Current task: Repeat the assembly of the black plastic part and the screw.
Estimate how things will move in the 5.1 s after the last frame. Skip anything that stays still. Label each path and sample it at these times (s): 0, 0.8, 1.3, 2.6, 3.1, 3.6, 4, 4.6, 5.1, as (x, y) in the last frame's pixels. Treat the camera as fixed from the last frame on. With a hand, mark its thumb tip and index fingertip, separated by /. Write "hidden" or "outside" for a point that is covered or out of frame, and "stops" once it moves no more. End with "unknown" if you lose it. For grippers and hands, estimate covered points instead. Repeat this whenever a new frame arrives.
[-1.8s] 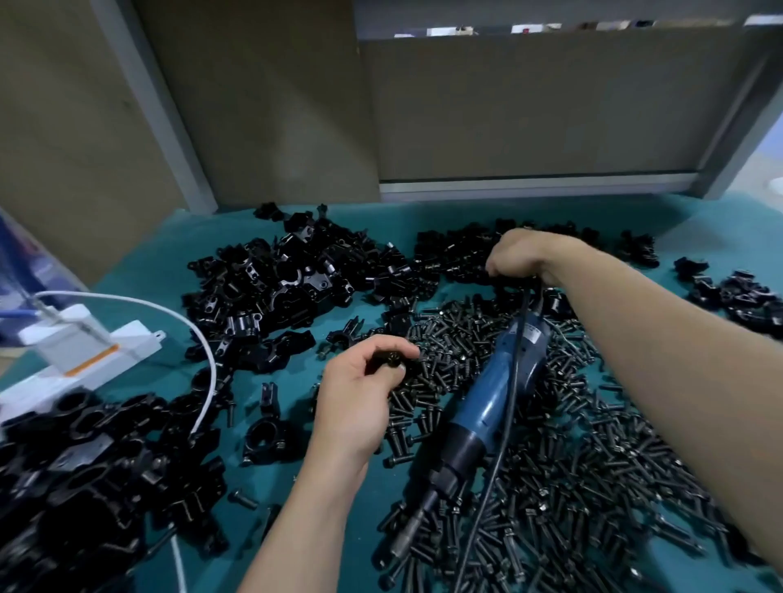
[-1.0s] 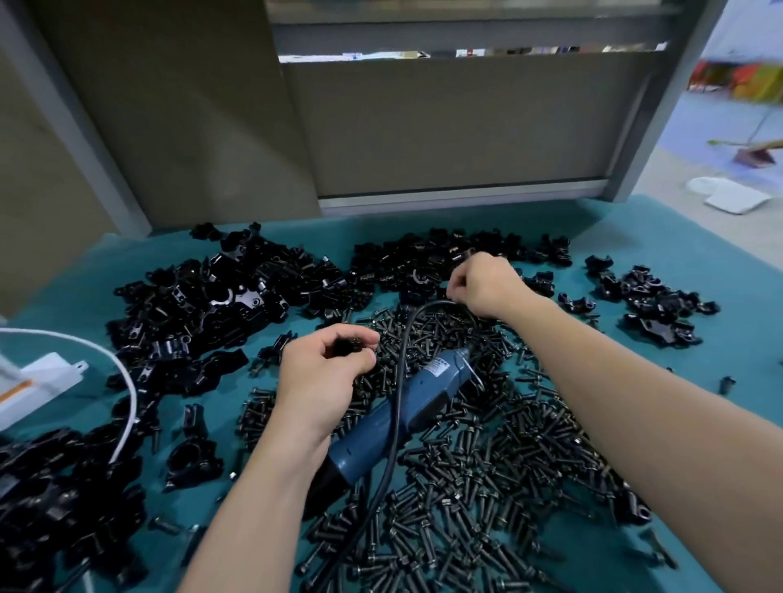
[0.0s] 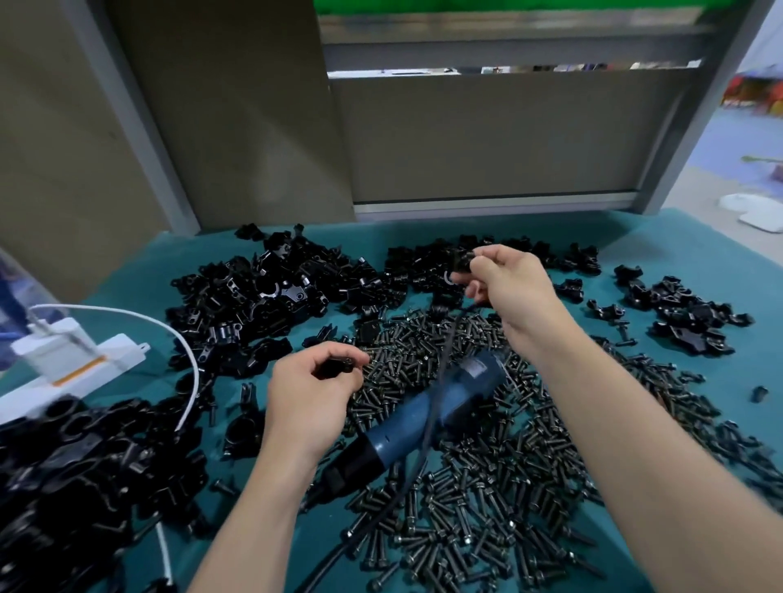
black plastic clamp body: (334, 366) (345, 363) (376, 380) (354, 387) (357, 387) (363, 344) (368, 353) (357, 355) (413, 396)
small black plastic clamp cap: (465, 262) (390, 342) (402, 350) (362, 369) (365, 369) (373, 333) (381, 344) (366, 347) (427, 396)
left hand: (358, 369)/(368, 353) (383, 352)/(389, 352) (395, 401)/(414, 366) (352, 345)/(388, 358) (345, 334)/(390, 363) (371, 351)/(377, 323) (378, 352)/(385, 332) (366, 355)/(355, 332) (428, 380)/(423, 366)
right hand: (478, 266)/(468, 259) (402, 366)/(389, 331) (409, 375)/(378, 308) (375, 378)/(353, 348) (376, 380)/(354, 350) (375, 356)/(369, 328) (372, 375)/(372, 349) (438, 358)/(442, 368) (465, 468)/(448, 459)

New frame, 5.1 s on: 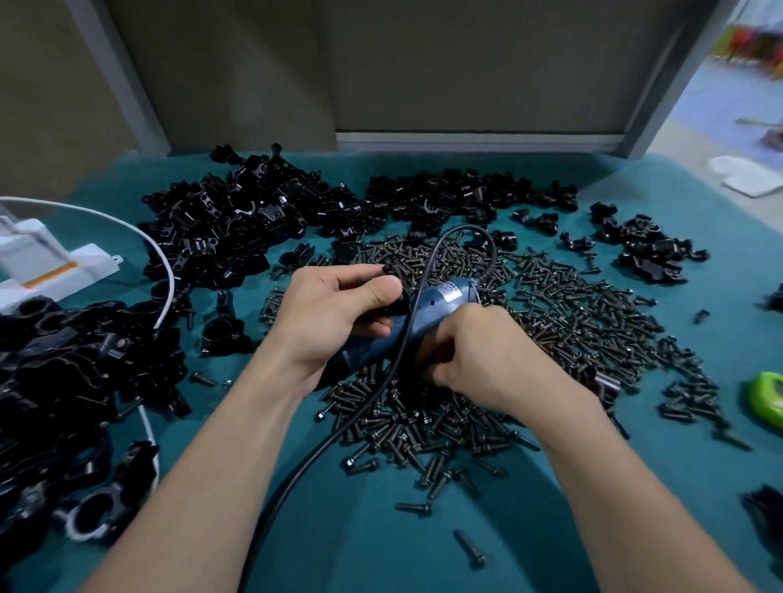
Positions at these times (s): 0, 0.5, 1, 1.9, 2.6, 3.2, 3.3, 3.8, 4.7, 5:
black plastic clamp body: (384, 300) (371, 292) (368, 292) (380, 286) (348, 262) (357, 274) (358, 273) (354, 271) (351, 275) (356, 278)
small black plastic clamp cap: (398, 300) (384, 290) (380, 291) (392, 279) (361, 253) (371, 269) stops
dark metal screw: hidden hidden (423, 279) (402, 283) (372, 252) (382, 262) (383, 264) (379, 270) (377, 267) (378, 262)
left hand: (399, 284)/(395, 272) (379, 270)/(381, 266) (374, 275)/(377, 271) (388, 297)/(386, 274) (368, 265)/(366, 239) (383, 285)/(382, 248) (383, 281)/(374, 247) (378, 276)/(367, 244) (379, 285)/(370, 245) (382, 292)/(376, 251)
right hand: (431, 372)/(416, 364) (444, 307)/(447, 312) (432, 292)/(427, 270) (408, 283)/(409, 274) (385, 254)/(378, 245) (379, 249)/(402, 292) (388, 240)/(401, 286) (386, 264)/(378, 274) (384, 264)/(387, 287) (388, 252)/(403, 298)

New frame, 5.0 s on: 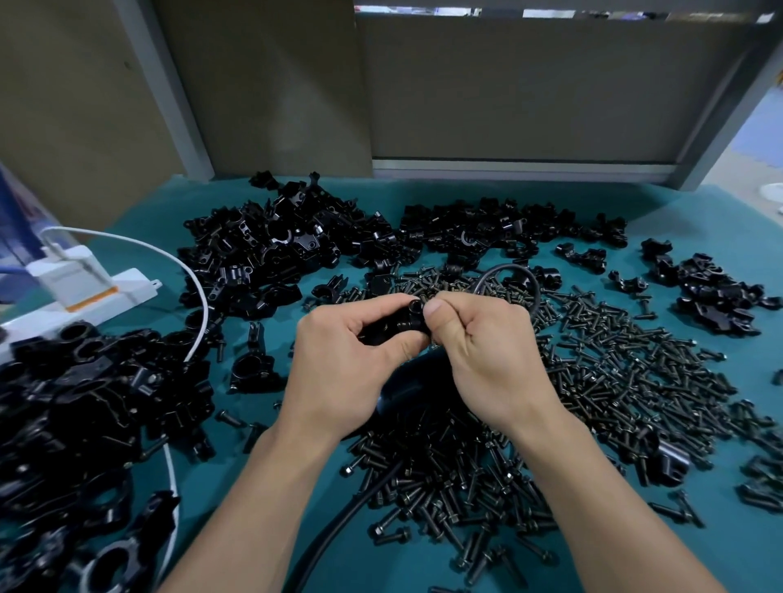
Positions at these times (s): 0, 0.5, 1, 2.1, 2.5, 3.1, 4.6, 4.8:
blue electric screwdriver: (414, 381) (414, 381) (414, 381) (415, 380) (425, 378) (514, 320) (550, 265) (545, 266)
black plastic clamp body: (394, 323) (344, 300) (379, 332) (363, 318) (397, 325) (364, 305) (395, 329) (392, 332)
small black plastic clamp cap: (411, 315) (357, 291) hidden hidden (408, 319) (375, 309) (403, 325) (400, 328)
dark metal screw: (418, 308) hidden hidden hidden hidden (359, 288) (408, 324) (406, 326)
left hand: (421, 338)/(417, 295) (368, 300)/(360, 269) (400, 335)/(389, 305) (375, 323)/(359, 299) (413, 329)/(409, 301) (364, 299)/(362, 282) (409, 342)/(405, 311) (406, 345)/(405, 318)
right hand: (430, 296)/(445, 349) (480, 275)/(482, 339) (453, 353)/(455, 393) (451, 338)/(473, 392) (419, 344)/(427, 378) (488, 291)/(504, 282) (534, 239)/(550, 240) (532, 240)/(550, 240)

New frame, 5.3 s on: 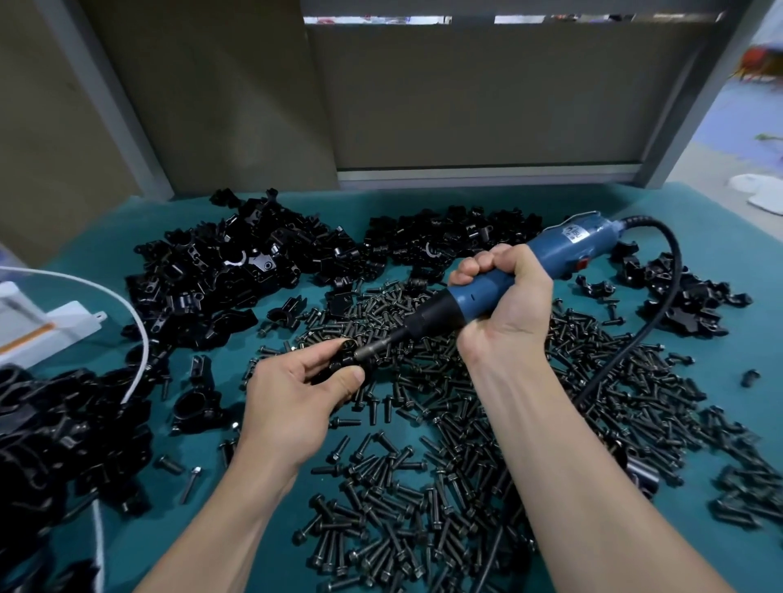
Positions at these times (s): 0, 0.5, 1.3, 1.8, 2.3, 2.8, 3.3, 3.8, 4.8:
blue electric screwdriver: (492, 289) (487, 284) (472, 273) (505, 270) (471, 308) (498, 307) (498, 307) (459, 332) (462, 327)
black plastic clamp body: (340, 361) (338, 369) (339, 374) (335, 371) (314, 338) (317, 342) (326, 341) (281, 334) (291, 340)
small black plastic clamp cap: (349, 355) (345, 362) (344, 369) (341, 366) (322, 331) (323, 334) (338, 336) (288, 328) (300, 335)
left hand: (363, 370)/(348, 334) (378, 374)/(366, 356) (369, 391)/(361, 371) (364, 400)/(362, 382) (341, 339)/(346, 339) (340, 331)/(354, 343) (359, 352)/(357, 322) (311, 328)/(309, 315) (322, 333)/(318, 321)
right hand: (477, 260)/(497, 262) (472, 257)/(490, 258) (463, 253)/(479, 238) (500, 240)/(495, 204) (470, 278)/(492, 292) (406, 303)/(394, 312) (395, 333)/(400, 349) (403, 395)/(374, 337) (353, 380)/(356, 370)

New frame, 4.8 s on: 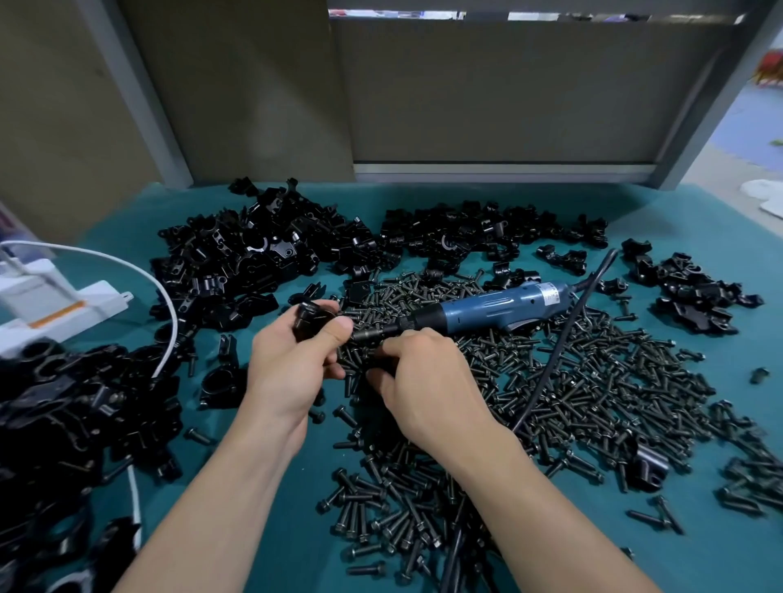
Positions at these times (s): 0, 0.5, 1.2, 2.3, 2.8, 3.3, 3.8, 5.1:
black plastic clamp body: (313, 324) (330, 328) (366, 341) (376, 351) (380, 357) (376, 348) (401, 360) (399, 350)
small black plastic clamp cap: (322, 319) (340, 324) (378, 342) (389, 350) (394, 356) (390, 347) hidden (409, 349)
left hand: (343, 318)/(339, 307) (361, 333)/(357, 320) (397, 359)/(399, 333) (409, 377)/(413, 333) (411, 380)/(421, 336) (409, 374)/(413, 325) (418, 336)/(426, 318) (418, 368)/(410, 321)
right hand: (371, 365)/(373, 355) (373, 382)/(374, 372) (404, 345)/(418, 336) (407, 331)/(419, 356) (412, 353)/(416, 362) (403, 336)/(414, 369) (433, 324)/(460, 358) (419, 336)/(440, 372)

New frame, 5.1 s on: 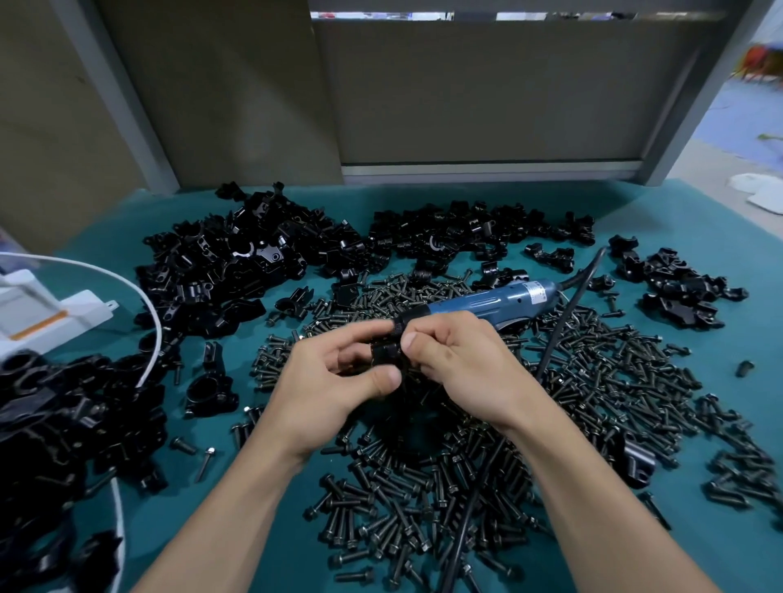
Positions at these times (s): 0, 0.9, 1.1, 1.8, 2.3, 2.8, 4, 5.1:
black plastic clamp body: (384, 353) (364, 348) (366, 350) (366, 347) (367, 348) (363, 351) (363, 348) (309, 337)
small black plastic clamp cap: (394, 352) (389, 345) (391, 347) (385, 351) (389, 349) (391, 353) (385, 350) (331, 328)
dark metal screw: hidden hidden hidden (401, 333) (398, 330) (388, 335) (384, 332) (337, 324)
left hand: (404, 371)/(395, 324) (403, 375)/(381, 313) (403, 369)/(384, 350) (375, 323)/(392, 346) (380, 335)/(376, 349) (388, 346)/(375, 355) (380, 343)/(369, 349) (345, 339)/(323, 321)
right hand: (404, 339)/(426, 374) (407, 336)/(418, 373) (409, 343)/(413, 370) (400, 342)/(403, 341) (411, 333)/(409, 339) (395, 327)/(412, 373) (395, 318)/(412, 368) (478, 283)/(493, 311)

